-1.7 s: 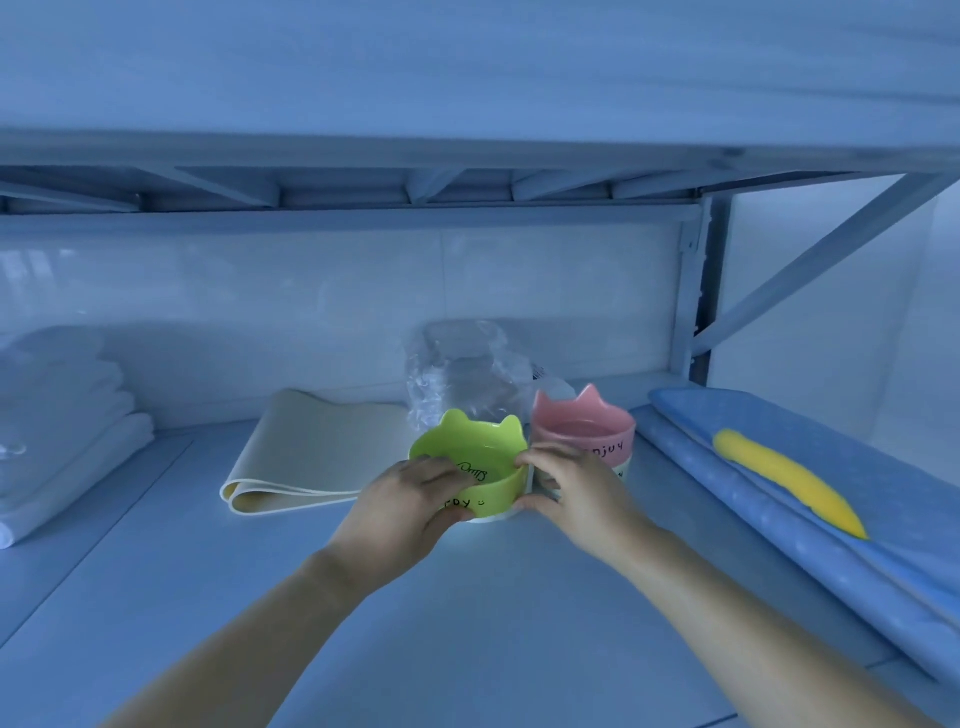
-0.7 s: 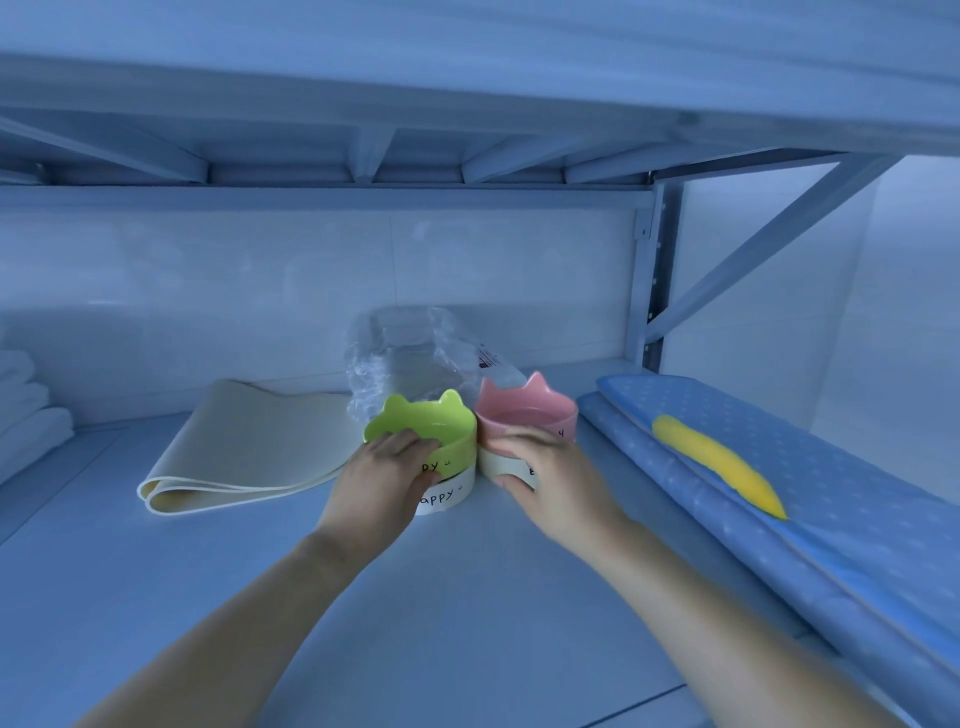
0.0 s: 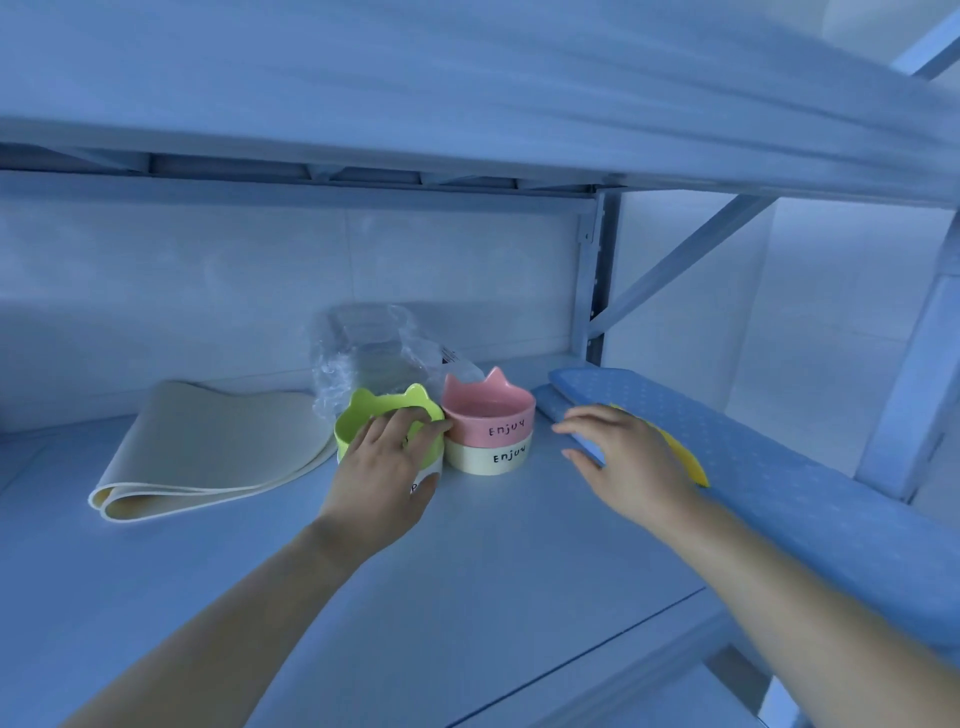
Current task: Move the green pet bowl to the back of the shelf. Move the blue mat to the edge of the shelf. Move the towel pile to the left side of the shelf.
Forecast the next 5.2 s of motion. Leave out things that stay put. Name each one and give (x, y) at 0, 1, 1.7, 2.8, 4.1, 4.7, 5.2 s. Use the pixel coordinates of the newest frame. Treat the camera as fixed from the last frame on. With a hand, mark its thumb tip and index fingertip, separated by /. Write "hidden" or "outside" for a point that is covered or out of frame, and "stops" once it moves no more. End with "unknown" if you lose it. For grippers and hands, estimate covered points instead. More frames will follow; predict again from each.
green and white stacked pet bowls: (390, 431) (476, 454) (476, 454) hidden hidden hidden hidden
left hand: (430, 490)/(443, 435) (665, 514)/(677, 478) (600, 523)/(593, 484) unknown
right hand: (569, 449)/(555, 426) (691, 500)/(657, 472) (608, 514)/(581, 479) unknown

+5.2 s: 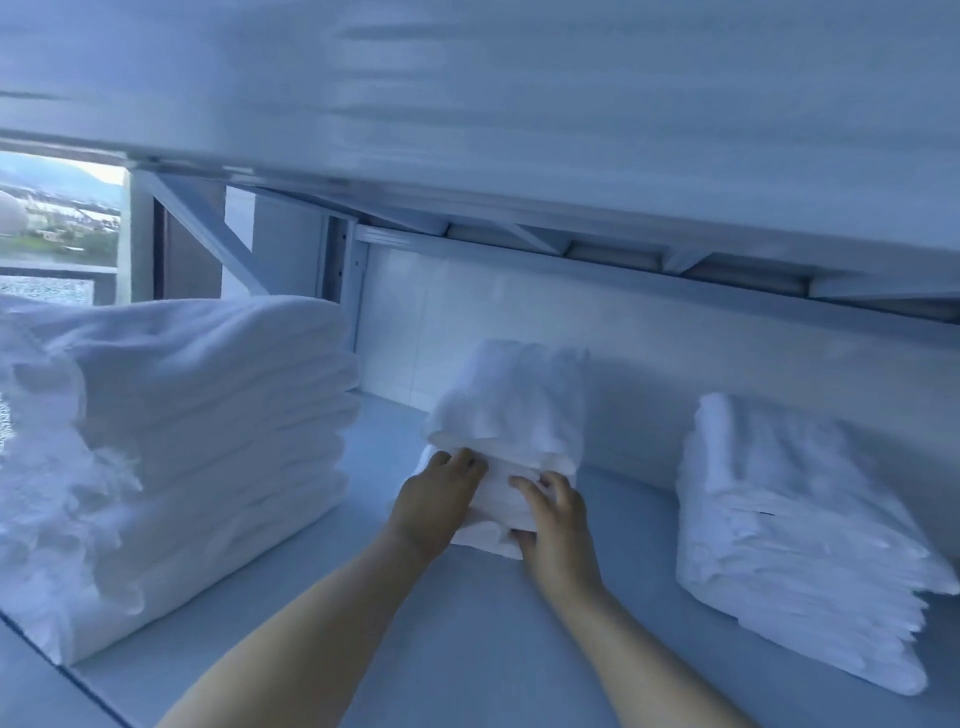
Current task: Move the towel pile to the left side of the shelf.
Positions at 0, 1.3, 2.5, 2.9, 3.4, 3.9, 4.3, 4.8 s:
pile of thick white towels: (506, 438) (496, 456) (491, 501) (489, 489) (399, 501) (399, 511) (374, 511) (377, 515)
left hand: (477, 503)/(478, 467) (446, 550)/(481, 470) (408, 629)/(445, 504) (386, 583)/(495, 507) (249, 601)/(382, 512) (266, 622)/(388, 505) (182, 610)/(332, 501) (353, 628)/(399, 509)
right hand: (517, 529)/(511, 480) (497, 570)/(504, 466) (510, 647)/(568, 502) (520, 631)/(544, 512) (394, 681)/(422, 527) outside/(444, 524) (379, 724)/(403, 551) (414, 696)/(419, 560)

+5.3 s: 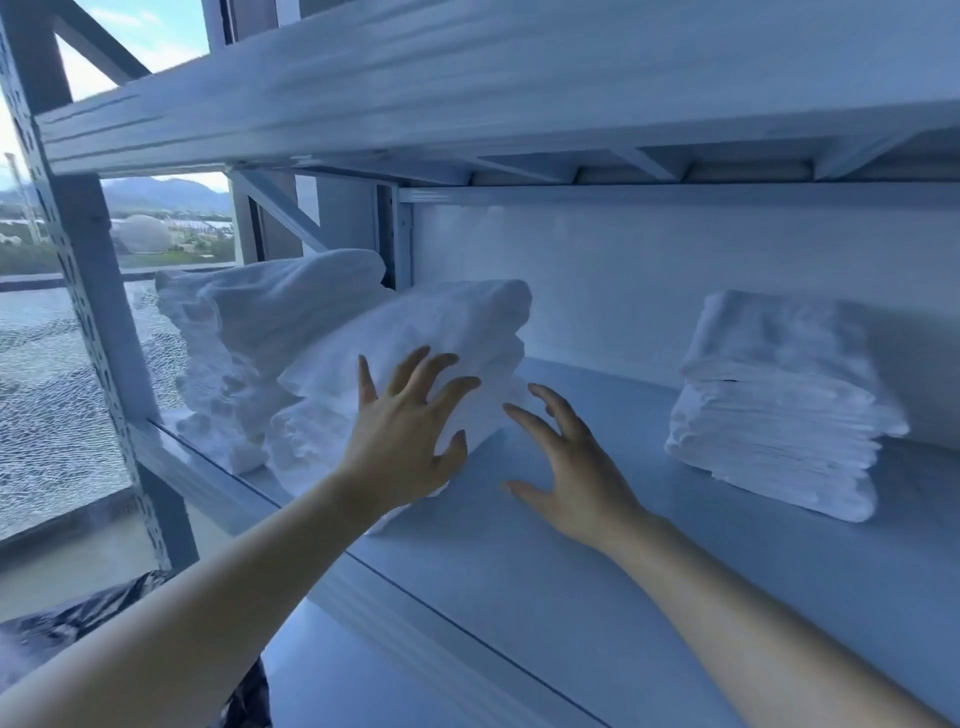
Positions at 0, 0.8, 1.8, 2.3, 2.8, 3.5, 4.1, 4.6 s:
pile of thin white towels: (785, 401) (785, 401) (789, 403) (800, 464) (786, 471) (644, 461) (515, 471) (474, 499)
left hand: (461, 434)/(471, 382) (774, 422)/(802, 356) (705, 415)/(782, 391) (684, 461)/(781, 432) (683, 545)/(675, 401) (539, 512)/(556, 407) (439, 523)/(445, 414) (413, 541)/(419, 430)
right hand: (503, 478)/(507, 400) (844, 454)/(854, 379) (866, 479)/(833, 416) (861, 554)/(844, 469) (817, 595)/(876, 441) (670, 596)/(719, 452) (546, 611)/(586, 464) (523, 650)/(560, 493)

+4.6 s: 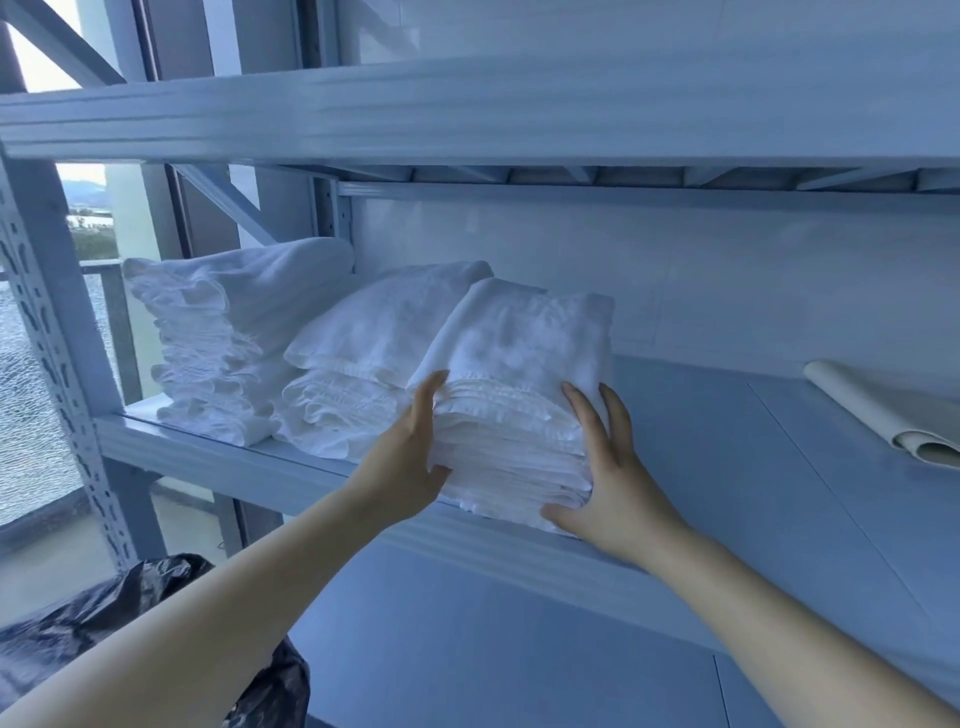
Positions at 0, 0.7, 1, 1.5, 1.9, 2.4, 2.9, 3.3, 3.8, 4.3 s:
pile of thick white towels: (372, 357) (372, 357) (372, 357) (372, 357) (372, 357) (372, 357) (372, 357) (372, 357) (389, 357) (429, 341)
pile of thin white towels: (513, 402) (527, 416) (527, 416) (520, 403) (523, 383) (547, 363) (564, 352) stops
left hand: (442, 462)/(448, 372) (454, 504)/(447, 376) (487, 517)/(490, 375) (487, 519)/(484, 408) (485, 485)/(498, 380) (521, 437)/(525, 344) (533, 409)/(542, 329) (477, 408)/(486, 340) (368, 460)/(375, 357) (412, 415)/(415, 343)
right hand: (544, 511)/(571, 390) (535, 519)/(559, 392) (504, 520)/(513, 397) (508, 527)/(511, 417) (513, 484)/(512, 389) (541, 448)/(544, 359) (557, 425)/(560, 345) (488, 404)/(503, 343) (375, 431)/(375, 349) (419, 400)/(431, 337)

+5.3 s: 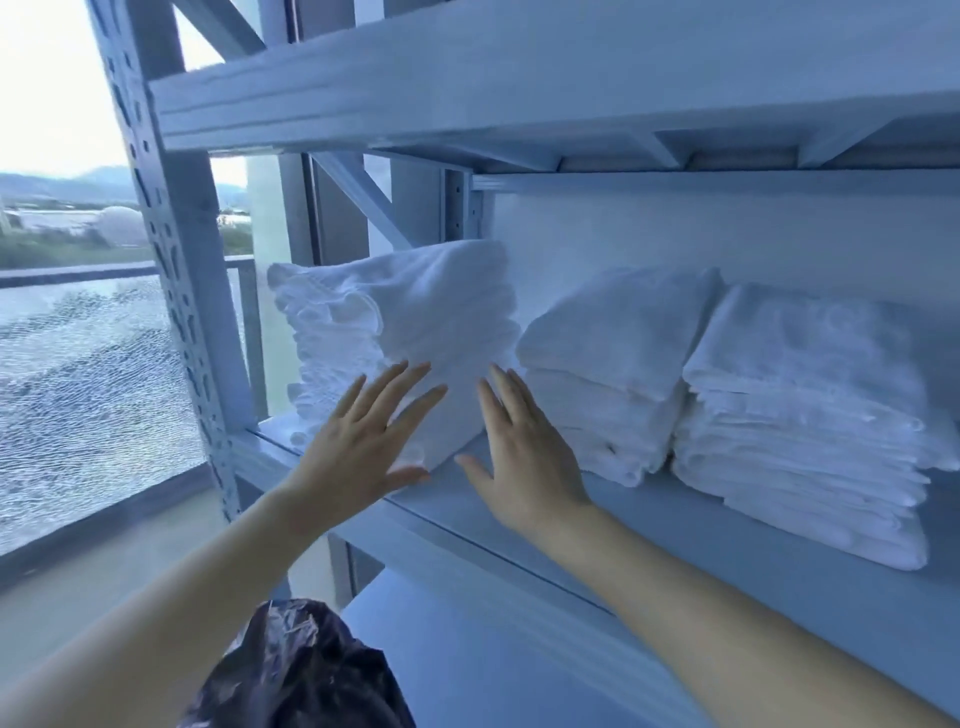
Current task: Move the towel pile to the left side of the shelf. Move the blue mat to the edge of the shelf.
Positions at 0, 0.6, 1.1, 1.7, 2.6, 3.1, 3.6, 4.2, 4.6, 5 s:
tall pile of white towels: (398, 345) (399, 361) (410, 353) (450, 337) (443, 329) (443, 329) hidden hidden hidden hidden
left hand: (427, 476)/(435, 386) (353, 471)/(385, 389) (354, 449)/(399, 389) (412, 411)/(450, 367) (599, 459)/(604, 392) (930, 557)/(917, 487) unknown
right hand: (457, 446)/(479, 369) (392, 414)/(393, 321) (417, 416)/(422, 333) (516, 416)/(493, 355) (647, 487)/(633, 431) outside unknown

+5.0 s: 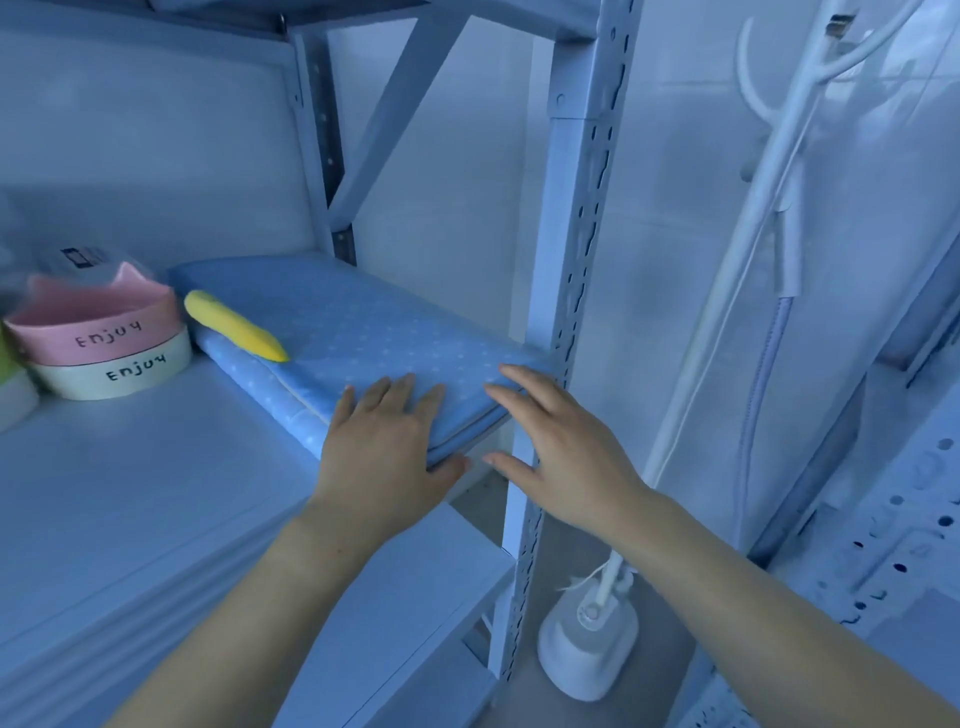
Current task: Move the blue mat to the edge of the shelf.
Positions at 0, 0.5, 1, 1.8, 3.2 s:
blue dotted mat with yellow handle: (360, 342) (378, 329) (388, 325) (372, 309) (308, 300)
left hand: (471, 450)/(439, 369) (490, 399)/(456, 365) (480, 419)/(455, 360) (448, 380)/(428, 346) (355, 372)/(335, 342)
right hand: (485, 449)/(490, 384) (478, 398)/(457, 357) (480, 391)/(461, 361) (449, 367)/(428, 340) (371, 363)/(357, 329)

